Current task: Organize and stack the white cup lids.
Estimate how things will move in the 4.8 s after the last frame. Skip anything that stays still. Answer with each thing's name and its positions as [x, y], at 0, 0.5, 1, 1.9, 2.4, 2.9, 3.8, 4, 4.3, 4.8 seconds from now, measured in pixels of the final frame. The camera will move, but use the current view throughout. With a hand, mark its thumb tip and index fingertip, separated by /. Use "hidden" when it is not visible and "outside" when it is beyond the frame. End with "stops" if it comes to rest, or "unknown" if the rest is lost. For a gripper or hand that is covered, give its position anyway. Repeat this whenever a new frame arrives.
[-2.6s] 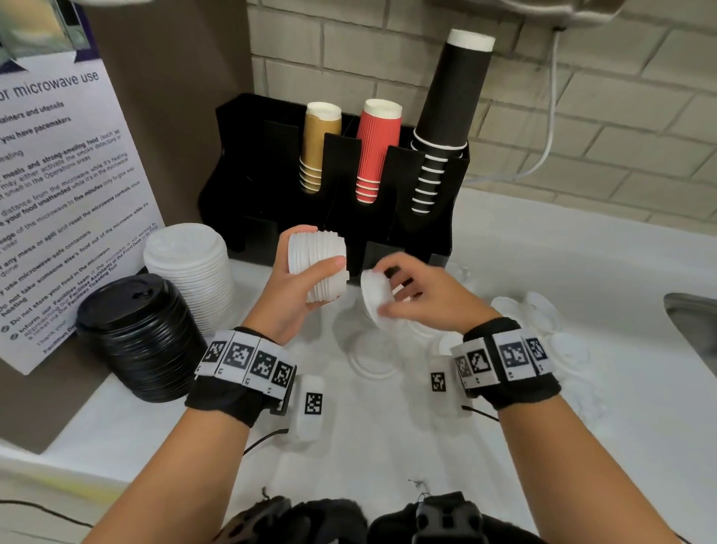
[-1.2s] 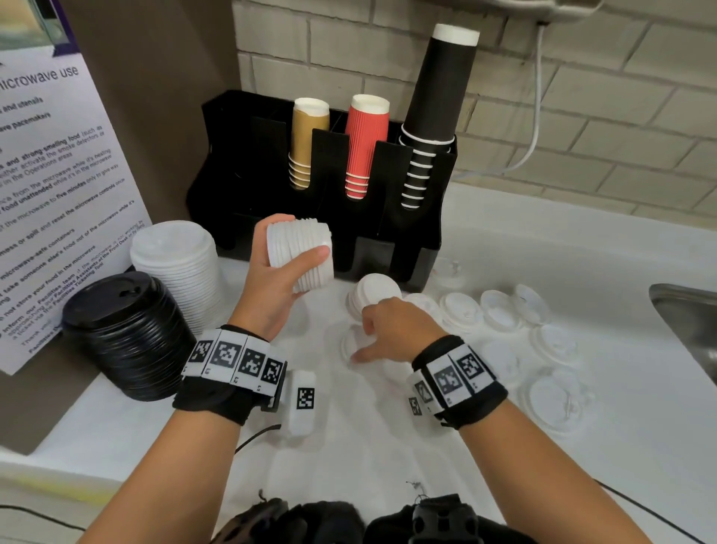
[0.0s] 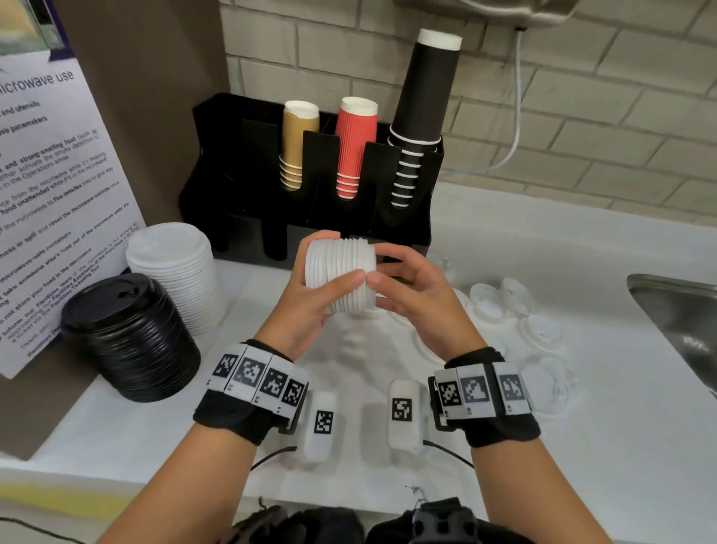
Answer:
stack of small white lids: [339, 275] [345, 283] [338, 337] [344, 341] [345, 349] [344, 341] [350, 340] [352, 340] [350, 349] [347, 347]
white cup lid: [370, 287] [370, 287] [370, 287] [370, 285] [351, 326] [344, 328] hidden hidden hidden hidden
few nested white lids: [359, 287] [359, 287] [359, 287] [359, 287] [359, 287] [359, 287] [371, 280] [371, 292] [360, 320] [367, 282]
left hand: [359, 277]/[341, 234] [326, 266]/[341, 262] [319, 328]/[338, 317] [345, 366]/[342, 316] [344, 362]/[336, 298] [347, 364]/[342, 310] [348, 361]/[350, 310] [349, 362]/[349, 308] [351, 361]/[348, 302] [384, 319]/[364, 246]
right hand: [367, 275]/[369, 250] [359, 289]/[355, 256] [342, 342]/[338, 315] [369, 302]/[362, 268] [356, 343]/[344, 305] [343, 355]/[324, 316] [365, 287]/[371, 260] [376, 294]/[373, 270] [366, 329]/[361, 302] [375, 280]/[368, 257]

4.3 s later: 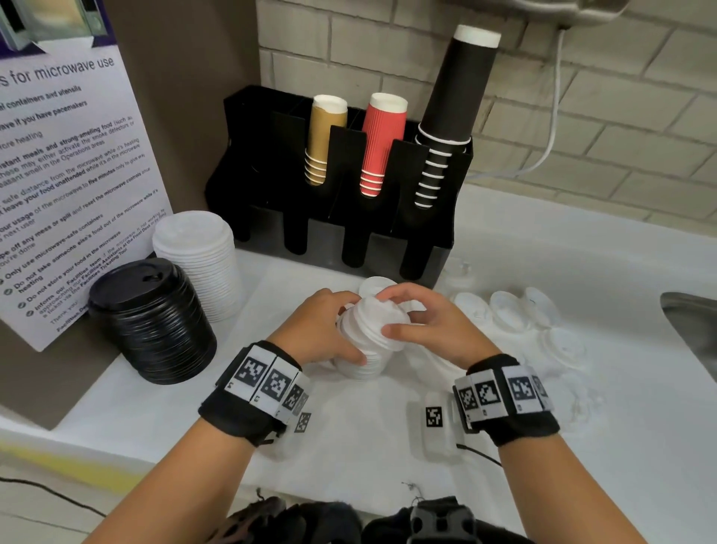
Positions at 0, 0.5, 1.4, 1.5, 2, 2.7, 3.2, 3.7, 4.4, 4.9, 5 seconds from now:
stack of small white lids: [364, 349] [363, 346] [363, 346] [363, 346] [363, 346] [363, 346] [363, 343] [363, 334] [368, 337] [373, 347] [374, 348]
few nested white lids: [378, 321] [388, 282] [384, 269] [384, 268] [385, 269] [389, 272] [368, 317] [364, 317] hidden hidden hidden
white cup lid: [376, 287] [376, 287] [376, 287] [376, 287] [376, 287] [376, 287] [376, 287] [376, 287] [378, 279] [392, 316] [391, 317]
left hand: [364, 360]/[365, 301] [401, 321]/[385, 245] [391, 304]/[374, 228] [389, 304]/[374, 229] [391, 301]/[377, 225] [400, 311]/[383, 235] [358, 362]/[354, 303] [363, 364]/[370, 313] [364, 360]/[372, 311] [370, 359]/[374, 320] [372, 360]/[376, 321]
right hand: [382, 330]/[379, 301] [394, 280]/[389, 257] [403, 270]/[385, 247] [403, 272]/[385, 247] [403, 270]/[387, 246] [395, 280]/[388, 248] [364, 339]/[363, 299] [356, 349]/[363, 303] [384, 292]/[387, 290] [394, 308]/[396, 283] [395, 312]/[397, 289]

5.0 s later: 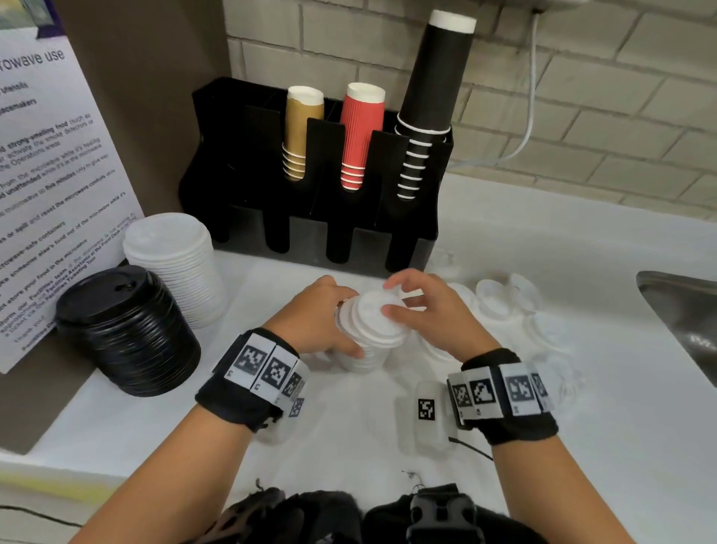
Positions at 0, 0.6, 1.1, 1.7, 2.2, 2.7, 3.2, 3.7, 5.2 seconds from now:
stack of small white lids: [363, 344] [372, 340] [377, 329] [383, 330] [380, 342] [384, 332] stops
white cup lid: [459, 296] [459, 296] [419, 293] [414, 278] [393, 314] [389, 314] hidden hidden hidden
white cup lid: [435, 345] [435, 345] [435, 345] [435, 345] [435, 345] [435, 344] [435, 344] [429, 307] hidden
left hand: [362, 357]/[364, 317] [370, 351]/[367, 295] [381, 347]/[380, 297] [387, 346]/[385, 298] [385, 347]/[373, 276] [387, 348]/[390, 306] [385, 347]/[388, 300] [389, 347]/[385, 296] [393, 346]/[385, 296]
right hand: [382, 307]/[384, 283] [381, 334]/[377, 302] [408, 306]/[409, 276] [411, 279]/[409, 250] [387, 328]/[390, 289] [374, 336]/[376, 294] [429, 364]/[442, 333] [427, 313]/[434, 286] [395, 313]/[397, 288]

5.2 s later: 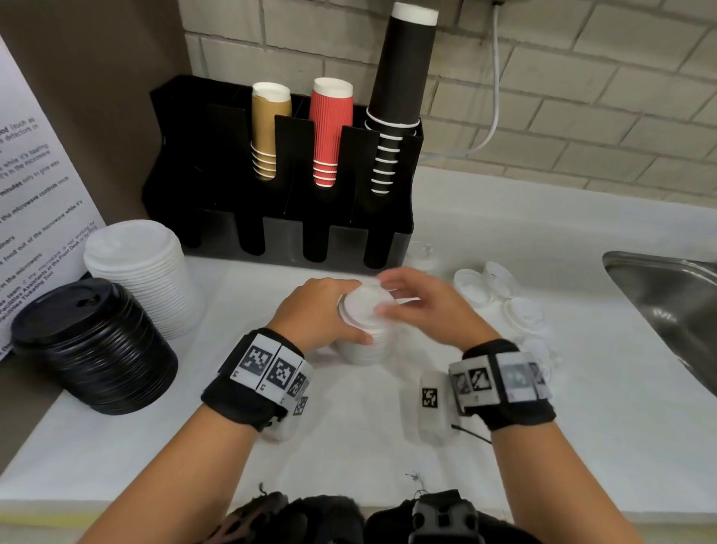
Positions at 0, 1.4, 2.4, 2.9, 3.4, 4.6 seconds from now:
stack of small white lids: [365, 325] [370, 334] [400, 322] [402, 321] [399, 334] [415, 320]
white cup lid: [477, 335] [477, 335] [465, 329] [458, 306] [418, 306] hidden
white cup lid: [539, 357] [539, 357] [539, 357] [539, 357] [539, 357] [522, 365]
left hand: [375, 342]/[365, 292] [385, 337]/[360, 254] [403, 341]/[404, 291] [407, 339]/[405, 287] [411, 341]/[397, 267] [420, 339]/[423, 293]
right hand: [375, 308]/[376, 284] [373, 318]/[377, 285] [455, 327]/[461, 303] [453, 301]/[463, 280] [409, 314]/[416, 283] [494, 383]/[513, 340]

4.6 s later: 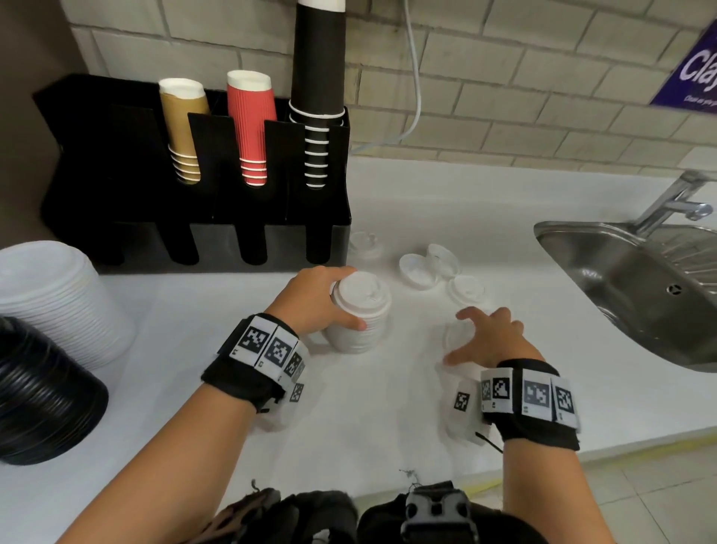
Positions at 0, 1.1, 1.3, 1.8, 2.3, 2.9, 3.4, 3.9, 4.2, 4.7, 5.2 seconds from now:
white cup lid: [463, 339] [366, 288] [363, 287] hidden hidden hidden hidden hidden hidden hidden hidden
white cup lid: hidden [479, 326] [479, 326] [474, 325] [471, 324] [368, 287] [363, 288] [364, 288] hidden hidden hidden
white cup lid: [468, 290] [468, 290] [468, 290] [468, 290] [468, 290] [468, 290] [468, 290] [468, 290] [464, 284] [456, 273] [370, 286]
left hand: [366, 328]/[365, 283] [370, 328]/[348, 255] [370, 328]/[348, 256] [369, 324]/[368, 277] [369, 324]/[367, 278] [370, 326]/[358, 261] [370, 323]/[368, 282] [367, 327]/[373, 276] [366, 326]/[366, 271] [366, 325]/[365, 271] [368, 325]/[349, 248]
right hand: [443, 360]/[457, 316] [358, 296]/[356, 271] [353, 303]/[352, 274] [399, 288]/[402, 267] [479, 335]/[472, 308] [366, 299]/[363, 267] [354, 307]/[354, 279] [361, 314]/[351, 290] [437, 273]/[444, 258] [452, 279]/[464, 261] [364, 299]/[359, 267]

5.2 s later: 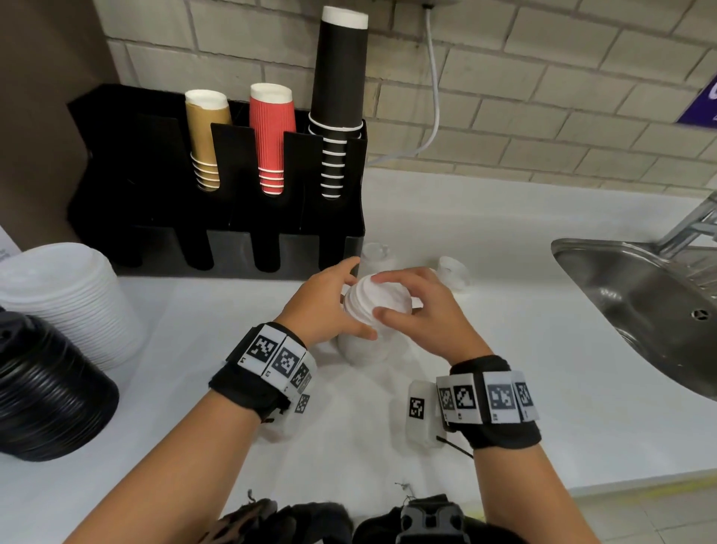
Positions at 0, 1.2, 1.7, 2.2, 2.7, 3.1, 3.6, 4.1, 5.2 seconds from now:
stack of small white lids: [367, 333] [371, 317] [372, 317] [370, 325] [370, 328] [372, 327] [372, 315] [373, 315] [373, 324]
white cup lid: hidden [423, 278] [409, 255] [395, 278] [377, 292] [376, 293] hidden hidden hidden
white cup lid: [453, 274] [453, 274] [453, 274] [453, 274] [453, 274] [453, 274] [446, 266] [422, 250] [379, 289]
left hand: [378, 339]/[362, 260] [374, 334]/[379, 281] [377, 334]/[382, 281] [378, 335]/[381, 282] [380, 333]/[361, 269] [378, 331]/[379, 273] [369, 332]/[378, 274] [371, 333]/[378, 273] [374, 330]/[360, 254]
right hand: [374, 312]/[371, 279] [420, 299]/[418, 300] [424, 240]/[421, 231] [386, 300]/[389, 264] [369, 326]/[370, 282] [369, 328]/[364, 290] [431, 289]/[427, 286] [429, 239]/[432, 225] [371, 310]/[368, 280]

